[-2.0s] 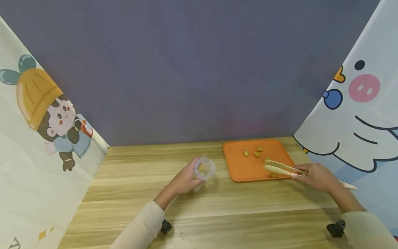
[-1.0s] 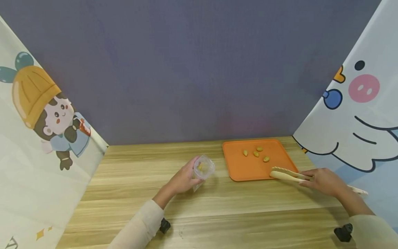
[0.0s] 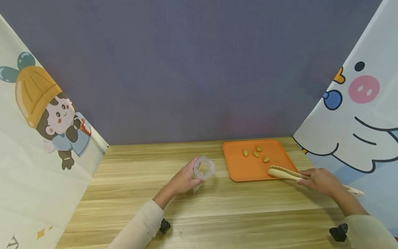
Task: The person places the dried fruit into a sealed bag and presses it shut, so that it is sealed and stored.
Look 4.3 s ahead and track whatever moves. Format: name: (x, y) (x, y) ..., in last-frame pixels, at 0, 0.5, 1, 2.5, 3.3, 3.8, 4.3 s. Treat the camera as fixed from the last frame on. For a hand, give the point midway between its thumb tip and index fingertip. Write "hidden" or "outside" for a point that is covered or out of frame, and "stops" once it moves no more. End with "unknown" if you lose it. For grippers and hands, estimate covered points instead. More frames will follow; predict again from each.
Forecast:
cream plastic tongs: (306, 178) (303, 176) (298, 174) (273, 169) (258, 166) (250, 166) (246, 168)
yellow-brown dried fruit: hidden (271, 167) (266, 165) (241, 162) (226, 162) (217, 164) hidden
right hand: (302, 180) (299, 177) (295, 177) (269, 171) (255, 169) (246, 168) (243, 170)

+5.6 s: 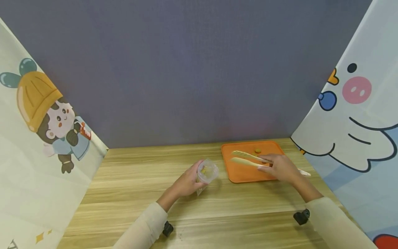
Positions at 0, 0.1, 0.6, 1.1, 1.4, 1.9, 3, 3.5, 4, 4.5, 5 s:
cream plastic tongs: (265, 163) (267, 163) (277, 164) (286, 166) (291, 168) (294, 171) (293, 171) (292, 169) (291, 168) (287, 167) (283, 167)
yellow-brown dried fruit: hidden hidden hidden hidden hidden hidden (264, 158) (262, 156) (261, 155) (257, 154) (253, 155)
right hand: (261, 164) (263, 164) (274, 165) (283, 166) (288, 168) (290, 169) (290, 169) (289, 167) (288, 168) (285, 168) (280, 168)

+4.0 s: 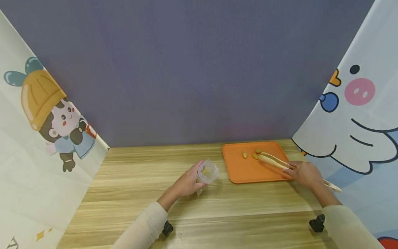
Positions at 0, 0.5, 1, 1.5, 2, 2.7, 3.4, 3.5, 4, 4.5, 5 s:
cream plastic tongs: (292, 169) (288, 168) (284, 168) (277, 168) (272, 168) (261, 169) (253, 171) (250, 171) (250, 169) (257, 168) (266, 165)
yellow-brown dried fruit: (262, 156) (258, 155) (254, 156) (246, 158) (240, 159) (228, 162) (219, 165) (217, 166) hidden hidden hidden
right hand: (289, 169) (286, 169) (281, 169) (274, 169) (269, 170) (258, 172) (249, 173) (247, 172) (245, 170) (252, 168) (262, 165)

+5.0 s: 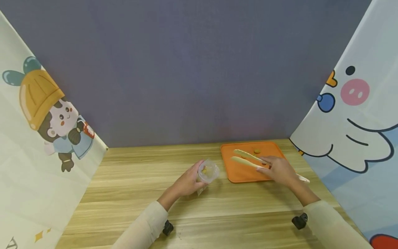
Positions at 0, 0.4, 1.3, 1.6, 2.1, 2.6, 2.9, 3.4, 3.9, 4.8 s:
cream plastic tongs: (264, 165) (271, 165) (277, 164) (278, 166) (278, 167) (279, 167) (279, 167) (280, 165) (278, 166) (271, 166)
yellow-brown dried fruit: hidden hidden hidden hidden hidden hidden hidden (254, 151) (251, 153) (242, 154)
right hand: (260, 165) (267, 164) (274, 164) (276, 164) (276, 166) (277, 166) (276, 165) (277, 164) (274, 165) (267, 167)

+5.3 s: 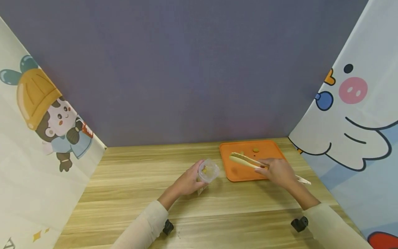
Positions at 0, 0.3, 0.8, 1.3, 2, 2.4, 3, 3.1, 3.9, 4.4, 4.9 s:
cream plastic tongs: (263, 167) (259, 168) (252, 170) (248, 170) (251, 169) (255, 166) (259, 163) (260, 163) (265, 161) stops
yellow-brown dried fruit: (233, 156) (227, 157) (219, 161) (215, 163) hidden hidden hidden hidden hidden hidden hidden
right hand: (259, 168) (255, 169) (248, 172) (243, 172) (246, 170) (249, 168) (255, 164) (255, 163) (261, 160) stops

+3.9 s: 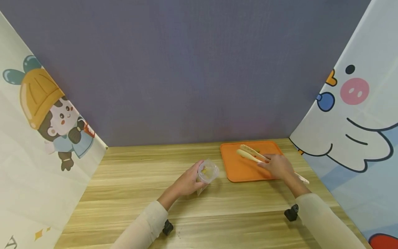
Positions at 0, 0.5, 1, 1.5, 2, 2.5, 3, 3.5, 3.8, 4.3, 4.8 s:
cream plastic tongs: (266, 162) (268, 162) (267, 164) (267, 164) (267, 164) (268, 163) (269, 163) (267, 165) (266, 168) stops
yellow-brown dried fruit: (243, 154) (243, 154) (243, 154) (243, 153) (243, 153) (243, 152) (238, 158) stops
right hand: (262, 161) (265, 161) (264, 162) (264, 162) (263, 163) (264, 162) (264, 162) (262, 165) (262, 168) (261, 171) (261, 171)

